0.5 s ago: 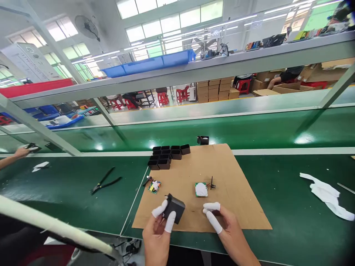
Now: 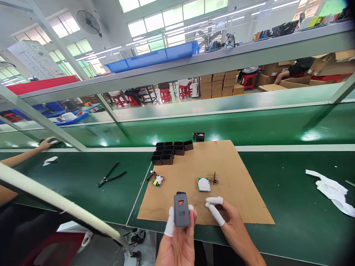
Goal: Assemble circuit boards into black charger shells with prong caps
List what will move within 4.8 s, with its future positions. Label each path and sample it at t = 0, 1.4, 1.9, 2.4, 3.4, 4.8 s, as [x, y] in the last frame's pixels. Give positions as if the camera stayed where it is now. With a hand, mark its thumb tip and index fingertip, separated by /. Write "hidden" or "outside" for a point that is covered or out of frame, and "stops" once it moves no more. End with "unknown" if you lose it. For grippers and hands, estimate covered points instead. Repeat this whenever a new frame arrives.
assembled black charger: [181, 209] [173, 195] [150, 129] [138, 136] stops
black charger shell: [167, 159] [167, 159] [167, 159] [167, 159] [166, 160] [209, 185]
white-coated circuit board with prong cap: [205, 184] [205, 184] [205, 184] [205, 184] [210, 169] [234, 181]
left hand: [173, 210]/[183, 198] [174, 202]/[172, 196] [151, 126]/[148, 125] [149, 142]/[144, 141] [164, 167]/[164, 162] [203, 183]/[202, 163]

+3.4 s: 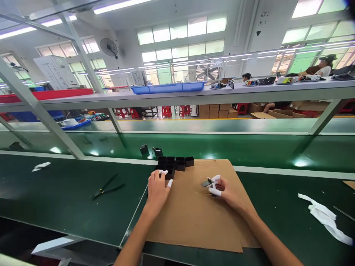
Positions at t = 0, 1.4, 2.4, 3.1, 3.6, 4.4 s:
black charger shell: [168, 174] [210, 199] stops
white-coated circuit board with prong cap: [212, 186] [232, 194] [217, 192] [217, 193] [217, 195] [206, 187]
left hand: [168, 180]/[168, 175] [206, 200]/[206, 179] [207, 202]/[209, 180] [209, 202]/[210, 180] [212, 206]/[210, 180] [202, 197]/[204, 180]
right hand: [208, 189]/[211, 187] [229, 189]/[223, 187] [215, 203]/[213, 179] [214, 206]/[211, 181] [213, 205]/[213, 187] [214, 206]/[211, 179]

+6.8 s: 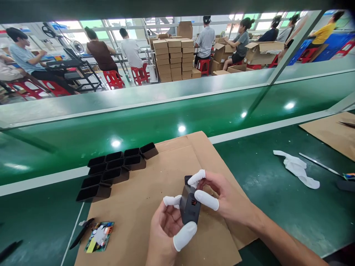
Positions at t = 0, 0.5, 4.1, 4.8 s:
black charger shell: [190, 205] [191, 206] hidden [173, 220]
white-coated circuit board with prong cap: [189, 181] [188, 181] [189, 202] [191, 208]
right hand: [193, 193]/[192, 190] [193, 191]/[191, 193] [187, 194]/[188, 197] [189, 201]/[192, 200]

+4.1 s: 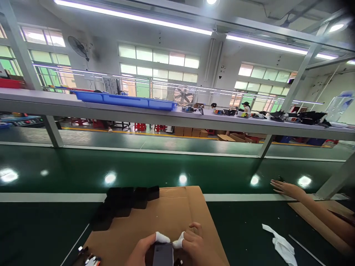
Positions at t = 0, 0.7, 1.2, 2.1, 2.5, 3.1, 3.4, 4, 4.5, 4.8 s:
black charger shell: hidden [164, 256] [164, 260] [164, 265] [163, 263] [166, 265] [166, 264] [159, 251] [162, 256] [167, 262]
white-coated circuit board with prong cap: [177, 262] [179, 263] outside outside outside outside outside [176, 262] [173, 248] [179, 256]
right hand: [177, 252]/[178, 253] [178, 255]/[181, 251] [177, 257]/[179, 254] [167, 263]/[170, 245] outside/[174, 243] outside/[177, 243] outside/[177, 244] outside/[187, 238] [181, 247]/[178, 249] [184, 255]/[187, 262]

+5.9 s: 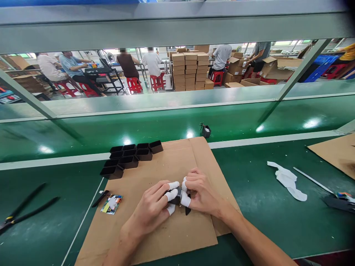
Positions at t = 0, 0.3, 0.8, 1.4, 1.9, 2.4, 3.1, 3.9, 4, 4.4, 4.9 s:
black charger shell: [175, 198] [173, 198] [167, 198] [168, 192] [164, 188] [171, 193] [177, 201] stops
white-coated circuit board with prong cap: [185, 199] [183, 200] [181, 189] [177, 180] [187, 176] [193, 180] [189, 193] [184, 194] [183, 194] stops
left hand: [167, 198]/[175, 201] [168, 198]/[170, 206] [165, 200]/[170, 195] [161, 196]/[173, 193] [169, 187]/[165, 180] [179, 210]/[174, 180] [182, 214]/[176, 184] [183, 212]/[179, 184] [183, 210]/[179, 184] [185, 212]/[180, 184] [185, 214]/[179, 184]
right hand: [186, 193]/[195, 195] [185, 195]/[195, 196] [188, 181]/[190, 188] [175, 181]/[176, 185] [179, 181]/[187, 168] [192, 194]/[193, 172] [191, 205]/[189, 180] [178, 211]/[182, 184] [177, 211]/[180, 185] [176, 211]/[180, 187] [174, 213]/[177, 190]

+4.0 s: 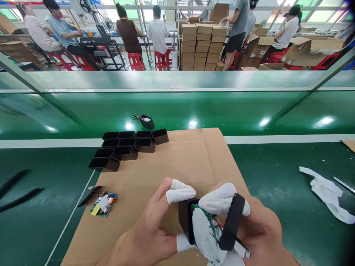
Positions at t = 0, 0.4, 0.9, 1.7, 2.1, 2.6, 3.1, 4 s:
white-coated circuit board with prong cap: [211, 233] [209, 233] [206, 232] [205, 231] [204, 231] [214, 236] [207, 234] [205, 232]
left hand: [197, 234]/[196, 199] [201, 239]/[197, 201] [201, 242]/[196, 200] [205, 246]/[198, 201] [204, 247]/[199, 203] [204, 244]/[198, 200] [204, 245]/[200, 201] [206, 247]/[200, 203]
right hand: [199, 261]/[207, 217] [199, 264]/[206, 220] [193, 263]/[200, 223] [192, 259]/[204, 228] [191, 260]/[195, 223] outside/[212, 216] [198, 260]/[202, 217] [193, 259]/[200, 226]

